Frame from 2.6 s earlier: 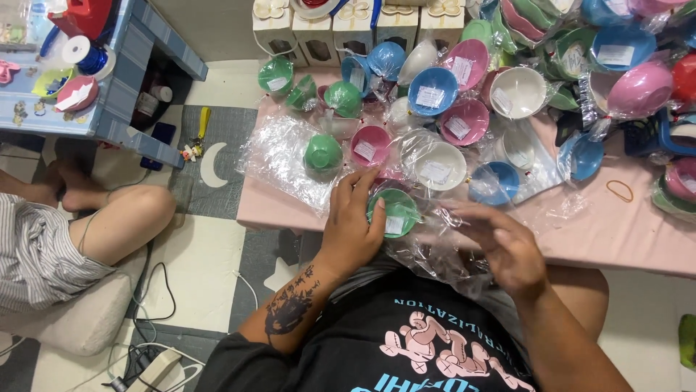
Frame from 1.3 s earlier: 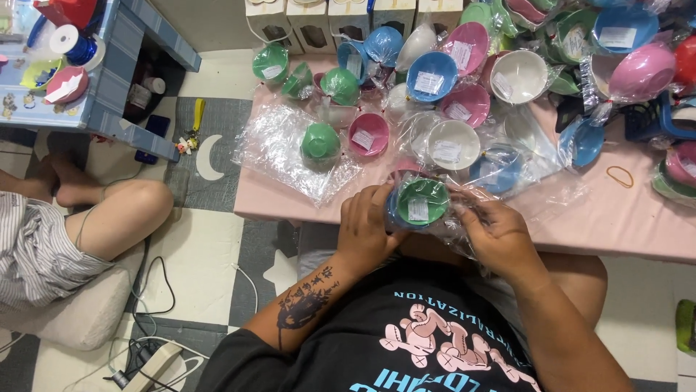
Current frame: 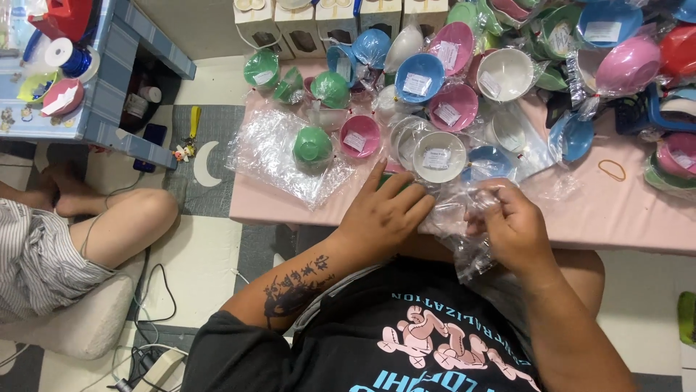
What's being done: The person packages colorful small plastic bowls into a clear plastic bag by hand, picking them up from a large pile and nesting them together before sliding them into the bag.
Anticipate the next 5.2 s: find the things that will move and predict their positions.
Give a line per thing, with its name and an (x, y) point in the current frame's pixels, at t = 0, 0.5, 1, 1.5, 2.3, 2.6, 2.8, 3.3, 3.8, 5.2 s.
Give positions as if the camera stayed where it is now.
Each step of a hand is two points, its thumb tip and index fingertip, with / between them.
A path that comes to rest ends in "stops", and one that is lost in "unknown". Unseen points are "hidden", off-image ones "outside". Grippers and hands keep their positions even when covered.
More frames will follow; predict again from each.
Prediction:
clear plastic bag: (462, 223) (453, 203) (441, 226) (439, 229) (451, 232) (451, 225) (448, 212) (449, 204) (458, 203) (458, 199)
stack of green and blue bowls: (398, 191) (399, 200) (377, 196) (383, 193) (383, 191) (377, 186) (376, 184) (382, 183) (382, 183) (401, 200)
small white bowl: (439, 157) (439, 157) (439, 157) (439, 157) (477, 176) (467, 183) (446, 165) (403, 127) (389, 122) (389, 121)
left hand: (422, 210)/(426, 202) (425, 234)/(418, 178) (388, 229)/(366, 177) (407, 219)/(392, 166) (401, 215)/(401, 176) (397, 214)/(392, 171) (397, 215)/(391, 170) (387, 176)/(376, 129) (394, 168)/(383, 123) (406, 225)/(383, 166)
right hand: (478, 198)/(471, 197) (438, 223)/(438, 217) (429, 259)/(421, 240) (431, 295)/(417, 240) (471, 207)/(473, 211) (442, 209)/(458, 203) (440, 194)/(424, 182) (419, 185)/(410, 145) (423, 182)/(408, 155) (420, 179)/(407, 170)

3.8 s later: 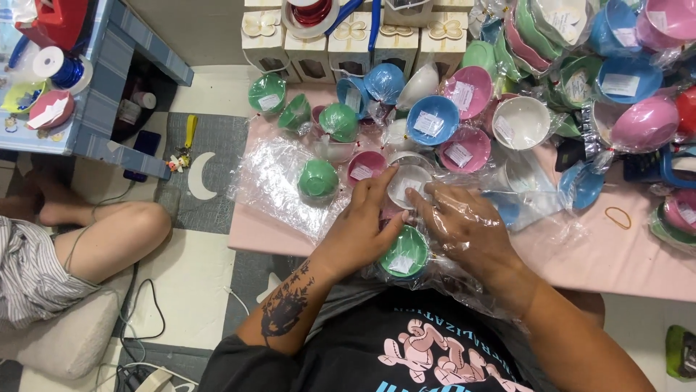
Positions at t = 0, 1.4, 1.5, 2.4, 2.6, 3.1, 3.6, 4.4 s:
clear plastic bag: (468, 250) (470, 251) (473, 251) (473, 265) (474, 266) (475, 267) (469, 265) (465, 248)
stack of green and blue bowls: (402, 252) (413, 253) (412, 253) (422, 258) (424, 259) (420, 257) (417, 259) (417, 249)
left hand: (405, 217)/(395, 167) (415, 273)/(395, 213) (416, 274)/(397, 214) (423, 286)/(429, 268) (423, 284)/(429, 267) (419, 279)/(423, 268) (417, 286)/(413, 271) (406, 193)/(406, 159)
right hand: (432, 225)/(418, 197) (430, 226)/(418, 216) (426, 216)/(418, 209) (425, 228)/(415, 219) (424, 228)/(418, 222) (427, 227)/(425, 218) (421, 230)/(409, 216) (424, 199)/(420, 179)

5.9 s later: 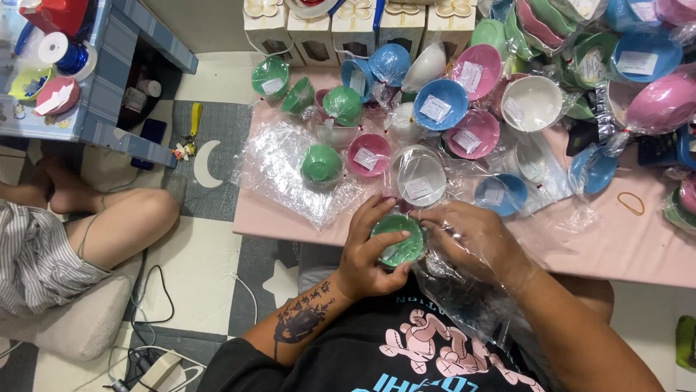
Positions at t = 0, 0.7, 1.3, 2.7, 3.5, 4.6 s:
clear plastic bag: (462, 261) (467, 248) (470, 249) (466, 239) (466, 238) (474, 239)
stack of green and blue bowls: (396, 240) (398, 229) (399, 230) (406, 228) stops
small white bowl: (421, 181) (420, 173) (420, 173) (420, 173) (422, 177) (438, 209)
left hand: (414, 265)/(409, 234) (408, 249)/(401, 232) (417, 255)/(404, 237) (409, 252)/(421, 212) (417, 268)/(413, 235) (401, 173)/(426, 146)
right hand: (426, 226)/(419, 216) (438, 217)/(433, 208) (447, 222)/(446, 214) (429, 213)/(424, 205) (422, 208)/(423, 213) (445, 234)/(439, 225)

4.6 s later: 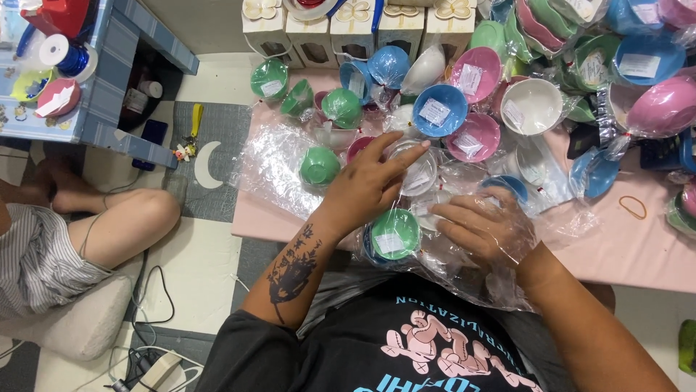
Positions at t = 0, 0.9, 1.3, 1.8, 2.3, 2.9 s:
small white bowl: (437, 211) (439, 213) (448, 217) (444, 203) (424, 206) (397, 200)
left hand: (400, 175)/(425, 148) (397, 206)/(375, 152) (386, 186)/(385, 165) (394, 200)/(384, 158) (389, 194)/(388, 161) (402, 217)/(400, 183)
right hand: (444, 236)/(438, 227) (443, 236)/(444, 224) (444, 234)/(440, 202) (449, 247)/(433, 217) (438, 239)/(421, 218) (420, 222)/(407, 211)

